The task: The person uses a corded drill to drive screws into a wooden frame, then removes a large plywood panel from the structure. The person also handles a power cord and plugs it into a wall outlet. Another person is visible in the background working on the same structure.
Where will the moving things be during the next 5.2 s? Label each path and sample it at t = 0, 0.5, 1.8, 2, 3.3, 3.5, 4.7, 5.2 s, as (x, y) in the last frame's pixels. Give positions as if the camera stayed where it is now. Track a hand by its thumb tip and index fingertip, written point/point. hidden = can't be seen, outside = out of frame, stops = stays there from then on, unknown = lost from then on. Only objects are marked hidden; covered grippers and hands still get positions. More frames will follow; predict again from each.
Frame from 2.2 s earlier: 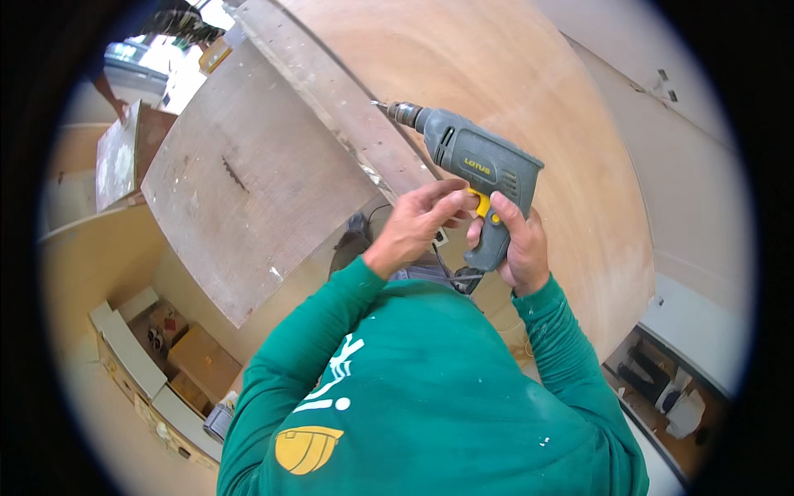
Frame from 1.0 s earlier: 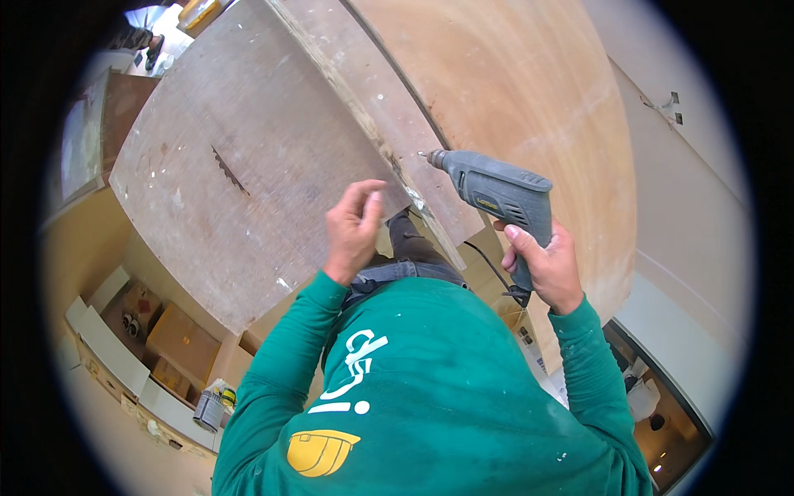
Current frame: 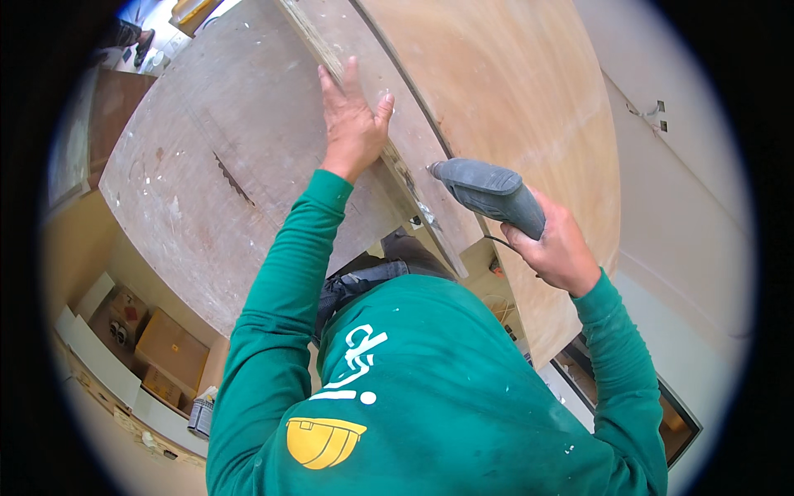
grey corded drill: (488, 191) (484, 186) outside outside outside outside (567, 153) (567, 153)
long L-shaped wooden saw fence: (372, 97) (372, 97) (372, 97) (372, 97) (372, 97) (372, 97) (341, 100) (352, 110)
left hand: (386, 94)/(348, 58) (380, 99)/(363, 59) (322, 24)/(280, 18) (322, 25)/(278, 20) (327, 21)/(286, 15) (326, 22)/(285, 15) (243, 49)/(241, 47) (282, 16)/(267, 21)
right hand: (509, 229)/(506, 188) (505, 229)/(506, 187) outside outside outside outside (574, 173)/(552, 165) (585, 181)/(589, 183)

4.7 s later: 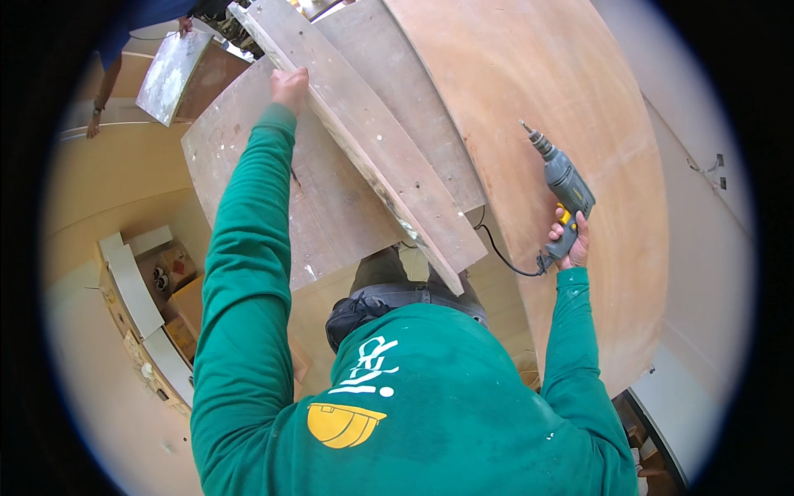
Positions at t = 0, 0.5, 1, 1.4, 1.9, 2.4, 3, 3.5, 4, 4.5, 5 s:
long L-shaped wooden saw fence: (360, 126) (367, 133) (360, 143) (364, 145) (375, 143) (388, 142) (379, 148) (362, 119) (359, 121) (358, 121) (377, 124)
left hand: (296, 78)/(296, 77) (324, 57)/(316, 59) (334, 51)/(325, 51) (339, 49)/(334, 46) (344, 48)/(345, 45) (356, 62)/(358, 62) (344, 47)/(336, 40) (366, 139)/(330, 119) (363, 141)/(329, 119) (363, 145)/(329, 123) (328, 157)/(317, 147)
right hand: (579, 210)/(558, 202) (590, 218)/(599, 223) (402, 193)/(413, 188) (408, 192)/(420, 191) (426, 188)/(436, 193) (426, 194)/(436, 197) (431, 198)/(440, 200) (438, 196)/(444, 201) (432, 202)/(439, 204) (426, 205)/(435, 207) (433, 202)/(439, 206)

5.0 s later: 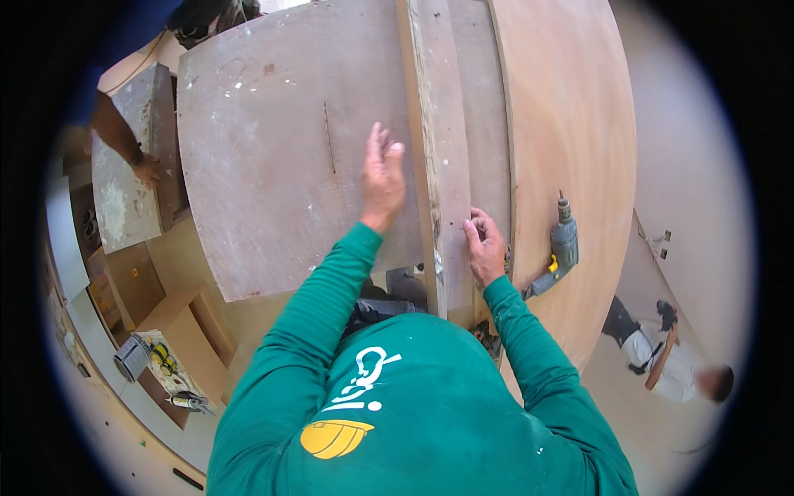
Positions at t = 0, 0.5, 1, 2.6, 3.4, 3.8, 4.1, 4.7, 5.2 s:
grey corded drill: (564, 243) (564, 243) (564, 243) (564, 243) (564, 243) (564, 243) (564, 243) (564, 243) (546, 222)
left hand: (400, 149)/(379, 128) (431, 277)/(422, 248) (433, 279)/(424, 248) (444, 98)/(403, 83) (437, 99)/(406, 81) (437, 98)/(406, 81) (433, 104)/(404, 75) (477, 234)/(487, 225) (443, 207)/(448, 200)
right hand: (467, 225)/(468, 229) (473, 222)/(470, 225) (478, 220)/(474, 225) (472, 219)/(471, 224) (468, 222)/(467, 227) (469, 222)/(468, 226) (474, 219)/(475, 223) (504, 243)/(497, 238) (551, 245)/(536, 241)

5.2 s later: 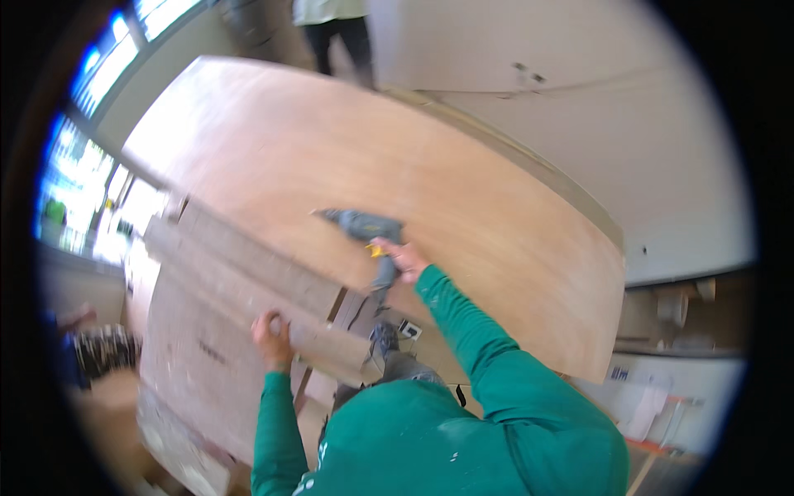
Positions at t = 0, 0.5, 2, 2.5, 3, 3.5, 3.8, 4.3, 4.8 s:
grey corded drill: (370, 228) (367, 279) (364, 300) (361, 305) (326, 317) (306, 317) (292, 317) (296, 309) (295, 309)
small black screw: hidden hidden (298, 297) (304, 300) (300, 316) (302, 315) (302, 317) (293, 319) (293, 319)
left hand: (284, 317)/(279, 312) (274, 311)/(273, 305) (292, 299)/(294, 294) (294, 300)/(298, 295) (306, 314)/(311, 303) (307, 309)/(310, 301) (306, 308)/(308, 301) (273, 313)/(297, 295) (271, 309)/(295, 295)
right hand: (379, 240)/(382, 246) (391, 301)/(383, 292) (385, 322)/(383, 299) (383, 322)/(382, 298) (354, 326)/(345, 304) (333, 320)/(320, 300) (315, 317)/(305, 299) (301, 315)/(277, 296) (304, 324)/(286, 293)

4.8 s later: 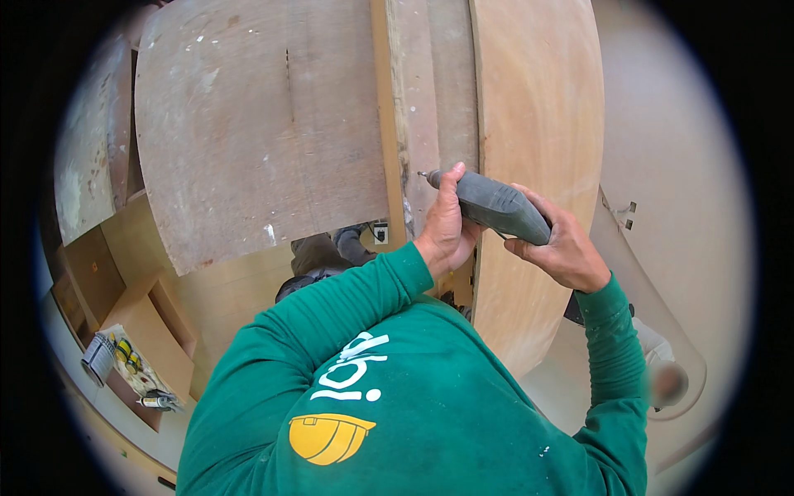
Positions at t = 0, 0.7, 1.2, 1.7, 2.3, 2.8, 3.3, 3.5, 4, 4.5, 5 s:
left hand: (457, 163)/(483, 181) (423, 221)/(385, 187) (421, 236)/(385, 216) (420, 235)/(379, 195) stops
right hand: (513, 244)/(512, 191) (517, 232)/(514, 192) (520, 234)/(515, 191) (521, 232)/(514, 189) (521, 227)/(511, 184) (522, 223)/(515, 181) (524, 226)/(517, 185) (524, 226)/(516, 184) (522, 229)/(512, 187) (521, 233)/(509, 188) (524, 219)/(503, 176)

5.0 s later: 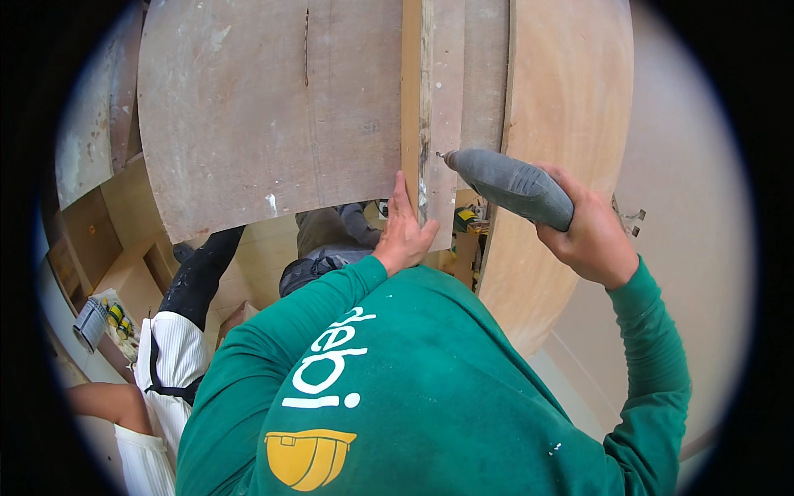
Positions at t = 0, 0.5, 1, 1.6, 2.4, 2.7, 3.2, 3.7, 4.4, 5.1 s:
grey corded drill: (515, 188) (513, 194) (512, 193) (508, 191) (502, 189) (499, 196) (550, 215) (651, 239) (664, 229) (663, 222)
long L-shaped wooden saw fence: (432, 69) (431, 72) hidden hidden (431, 72) (433, 72) (431, 65) (431, 65) (475, 91) (488, 104)

